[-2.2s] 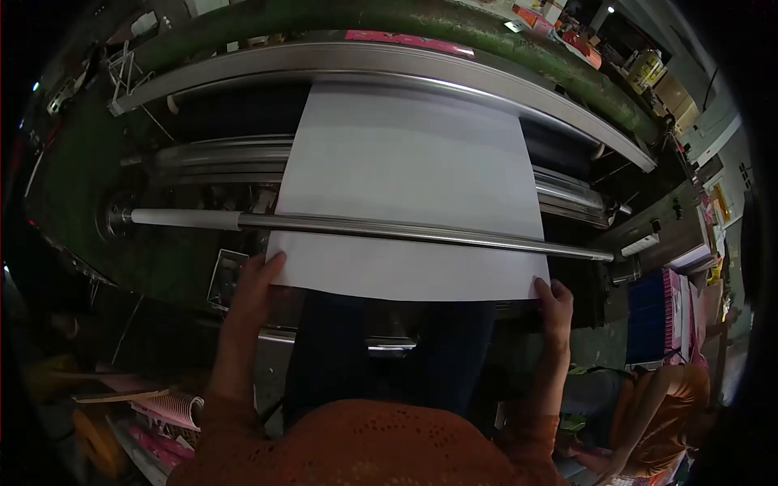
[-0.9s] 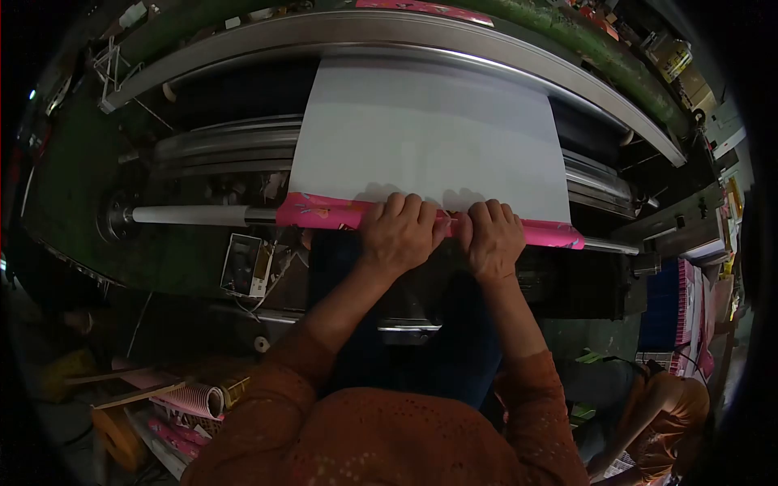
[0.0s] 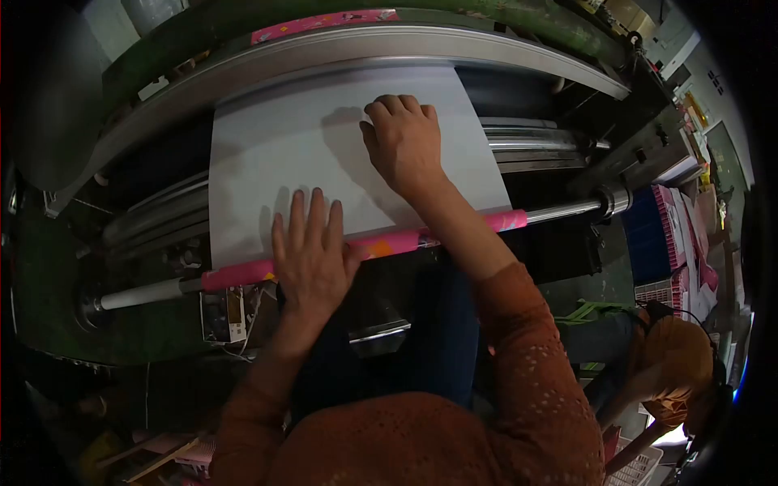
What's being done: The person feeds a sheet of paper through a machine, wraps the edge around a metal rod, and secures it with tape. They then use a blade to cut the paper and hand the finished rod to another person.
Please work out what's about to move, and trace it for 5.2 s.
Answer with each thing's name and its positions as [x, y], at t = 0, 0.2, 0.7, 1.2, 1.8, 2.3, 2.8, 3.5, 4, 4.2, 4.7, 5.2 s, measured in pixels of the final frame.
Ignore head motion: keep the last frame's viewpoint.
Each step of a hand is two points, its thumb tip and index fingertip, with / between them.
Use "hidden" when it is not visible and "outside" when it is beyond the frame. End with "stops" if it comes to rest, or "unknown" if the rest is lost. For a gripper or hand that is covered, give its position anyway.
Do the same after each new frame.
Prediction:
pink patterned wrapping paper sheet: [371, 248] [368, 247] [372, 247] [360, 236] [360, 236] [360, 236] [360, 236] [302, 262] [321, 256] [376, 246] [556, 216] [648, 209]
small flat metal blade: outside outside outside outside [348, 310] [417, 304] [414, 304] [221, 209] [297, 195] [466, 168] [540, 254] [586, 225]
left hand: [354, 242]/[334, 203] [320, 192]/[306, 154] [327, 213]/[307, 175] [336, 316]/[329, 304] [338, 311]/[342, 309] [335, 306]/[329, 299] [334, 305]/[328, 299] [276, 284]/[249, 259] [283, 287]/[261, 264] [276, 284]/[256, 260] [481, 236]/[473, 223] [564, 240]/[576, 219]
right hand: [368, 135]/[372, 119] [389, 241]/[395, 204] [396, 244]/[411, 201] outside [354, 321]/[355, 315] [417, 313]/[419, 310] [416, 315]/[415, 308] [223, 210]/[223, 205] [310, 193]/[310, 188] [480, 169]/[477, 166] [555, 258]/[559, 257] [594, 241]/[592, 238]

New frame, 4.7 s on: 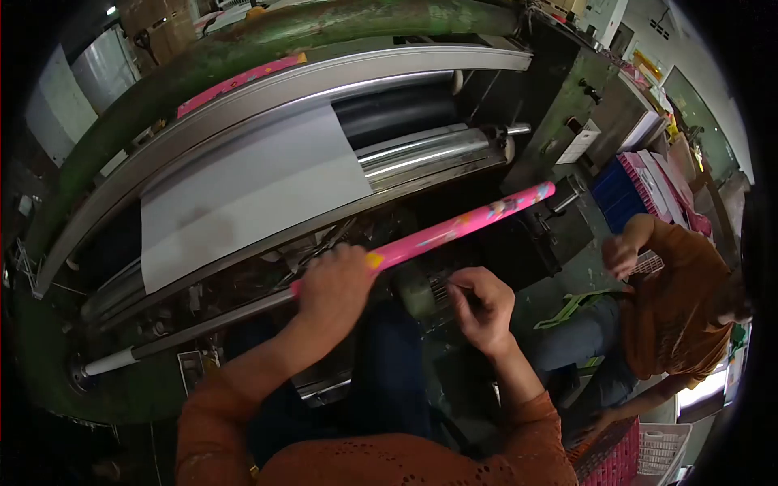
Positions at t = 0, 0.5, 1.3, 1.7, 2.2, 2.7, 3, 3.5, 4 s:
pink patterned wrapping paper sheet: [432, 238] [566, 188] [566, 188] hidden hidden hidden hidden hidden hidden
pink patterned wrapping paper sheet: [249, 200] [249, 200] [246, 225] [256, 240] [241, 279] [246, 291] [250, 301] [248, 307] [247, 312]
small flat metal blade: [447, 279] [501, 231] [305, 53] hidden hidden hidden hidden hidden hidden
left hand: [371, 276]/[353, 265] [462, 260]/[469, 231] [184, 312]/[193, 307] [187, 344]/[197, 343] [171, 373]/[179, 366] [229, 347]/[208, 327] [246, 323]/[221, 306] [229, 304]/[220, 311] [224, 286]/[217, 289]
right hand: [453, 284]/[454, 283] [495, 253]/[494, 250] [320, 294]/[321, 300] [379, 270]/[383, 267] [381, 304]/[390, 290] [318, 246]/[319, 238] [256, 296]/[255, 282] [252, 290]/[262, 288] [237, 271]/[243, 266]

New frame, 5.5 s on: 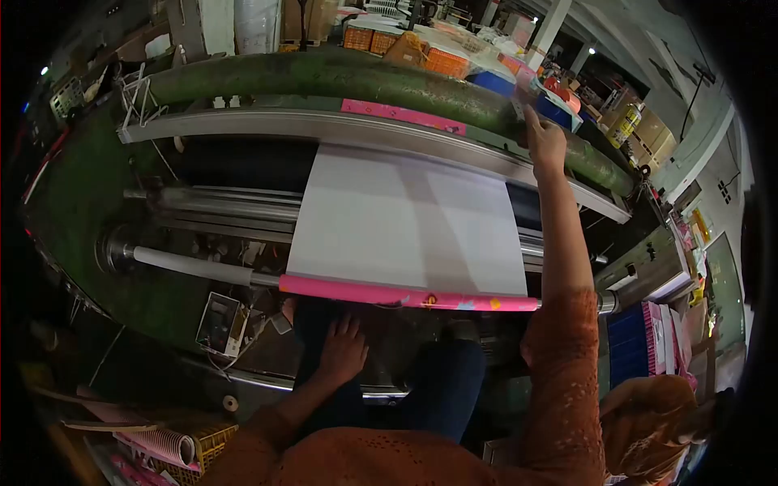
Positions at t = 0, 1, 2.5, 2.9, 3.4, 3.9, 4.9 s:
pink patterned wrapping paper sheet: [411, 296] [411, 296] [367, 289] [420, 288] [480, 305] [615, 298] [615, 406]
pink patterned wrapping paper sheet: hidden hidden hidden hidden [430, 213] [430, 213] [405, 224]
small flat metal blade: [525, 92] [438, 362] [298, 232] [376, 243] [557, 280] [578, 348] [516, 108]
left hand: [367, 349]/[358, 337] [371, 351]/[365, 346] [355, 303]/[340, 286] [354, 313]/[344, 284] [368, 311]/[372, 287] [572, 302]/[569, 301] [339, 277]/[336, 270]
right hand: [522, 115]/[525, 127] [439, 370]/[440, 365] [308, 231]/[306, 227] [392, 248]/[391, 245] [559, 285]/[565, 280] [576, 356]/[578, 355] [467, 251]/[455, 259]

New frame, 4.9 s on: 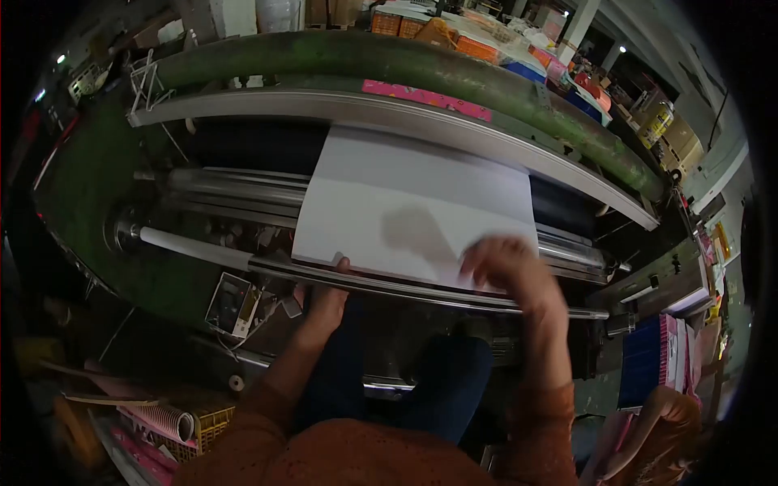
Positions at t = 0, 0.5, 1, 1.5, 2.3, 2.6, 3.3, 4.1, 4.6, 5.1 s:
pink patterned wrapping paper sheet: [419, 213] [417, 228] [417, 257] [405, 284] [410, 291] [414, 296] [425, 298] [412, 291] stops
small flat metal blade: [539, 92] [539, 92] [539, 92] [539, 92] [539, 92] [539, 92] [539, 92] [539, 92] [408, 261] [451, 364]
left hand: [343, 266]/[342, 258] [315, 284]/[316, 274] [300, 298]/[305, 290] [405, 310]/[407, 289] [420, 282]/[399, 281] [415, 273]/[407, 269] [430, 254]/[426, 223] [365, 343]/[362, 330] [381, 338]/[383, 332] [377, 338]/[373, 324]
right hand: [478, 249]/[465, 256] [521, 315]/[515, 307] [515, 349]/[549, 322] [502, 286]/[506, 279] [454, 280]/[461, 286] [454, 274]/[461, 281] [458, 306]/[475, 278] [540, 146]/[541, 154] [428, 279]/[429, 275] [443, 370]/[446, 367]

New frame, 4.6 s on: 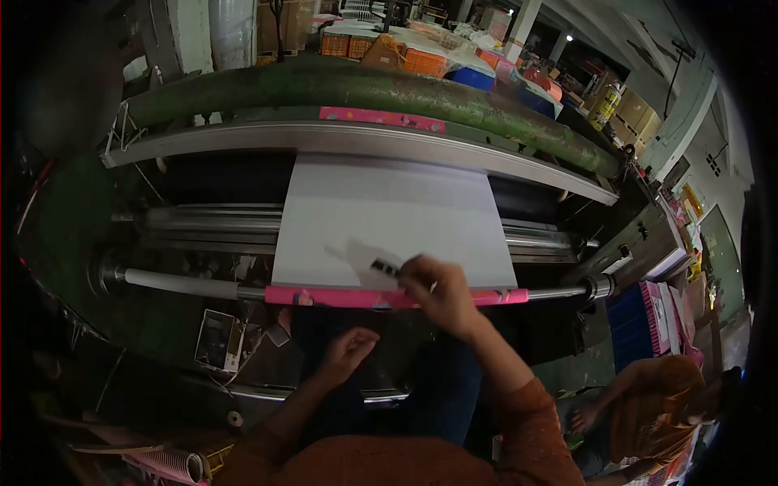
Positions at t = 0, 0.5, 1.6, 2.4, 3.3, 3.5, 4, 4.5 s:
pink patterned wrapping paper sheet: [395, 298] [395, 298] [395, 298] [400, 291] [597, 285] [614, 283] [636, 354] [636, 354]
pink patterned wrapping paper sheet: hidden hidden hidden hidden [392, 210] [392, 210] [392, 210] [390, 227]
small flat metal blade: [387, 269] [442, 362] [326, 253] [316, 244] [565, 336] [571, 346] [527, 154] [492, 103]
left hand: [371, 346]/[372, 341] [366, 349]/[361, 336] [374, 350]/[369, 345] [340, 317]/[324, 290] [549, 291]/[547, 291] [576, 289]/[577, 283] [376, 310]/[378, 309] [304, 271]/[307, 258]
right hand: [407, 282]/[407, 279] [435, 369]/[437, 366] [344, 256]/[345, 251] [325, 250]/[327, 242] [563, 345]/[564, 345] [568, 353]/[567, 355] [535, 169]/[532, 176] [437, 321]/[427, 323]

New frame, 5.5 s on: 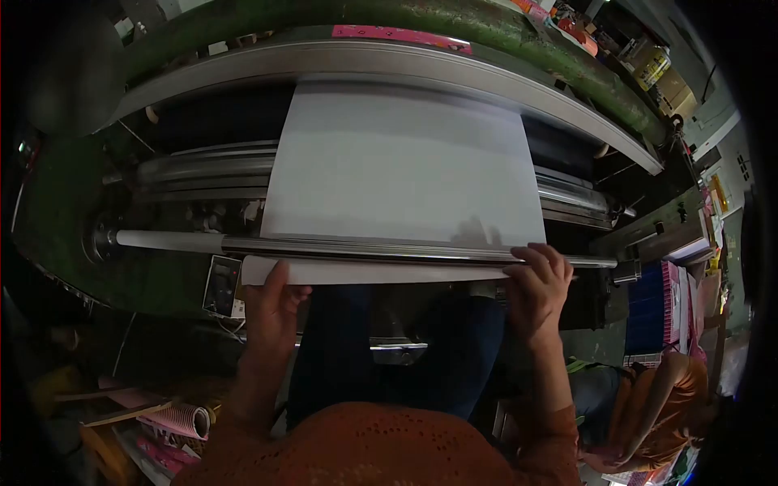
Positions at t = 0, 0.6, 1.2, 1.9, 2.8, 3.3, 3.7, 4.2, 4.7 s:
pink patterned wrapping paper sheet: [401, 213] [403, 244] [405, 254] [426, 257] [404, 247] stops
small flat metal blade: [532, 30] [532, 30] [532, 30] [532, 30] [532, 30] [536, 34] [447, 118] [442, 327] [464, 333]
left hand: [276, 266]/[284, 258] [414, 263]/[402, 236] [411, 240]/[394, 243] [448, 221]/[450, 176] [382, 313]/[379, 294] [372, 315]/[365, 306] [390, 320]/[391, 316] [436, 328]/[433, 316] [389, 317]/[382, 310]
right hand: [509, 280]/[511, 272] [454, 251]/[464, 236] [446, 233]/[455, 241] [472, 200]/[483, 182] [512, 119]/[522, 111] [549, 34]/[541, 53] [465, 139]/[465, 147] [446, 336]/[447, 332] [462, 337]/[466, 335]

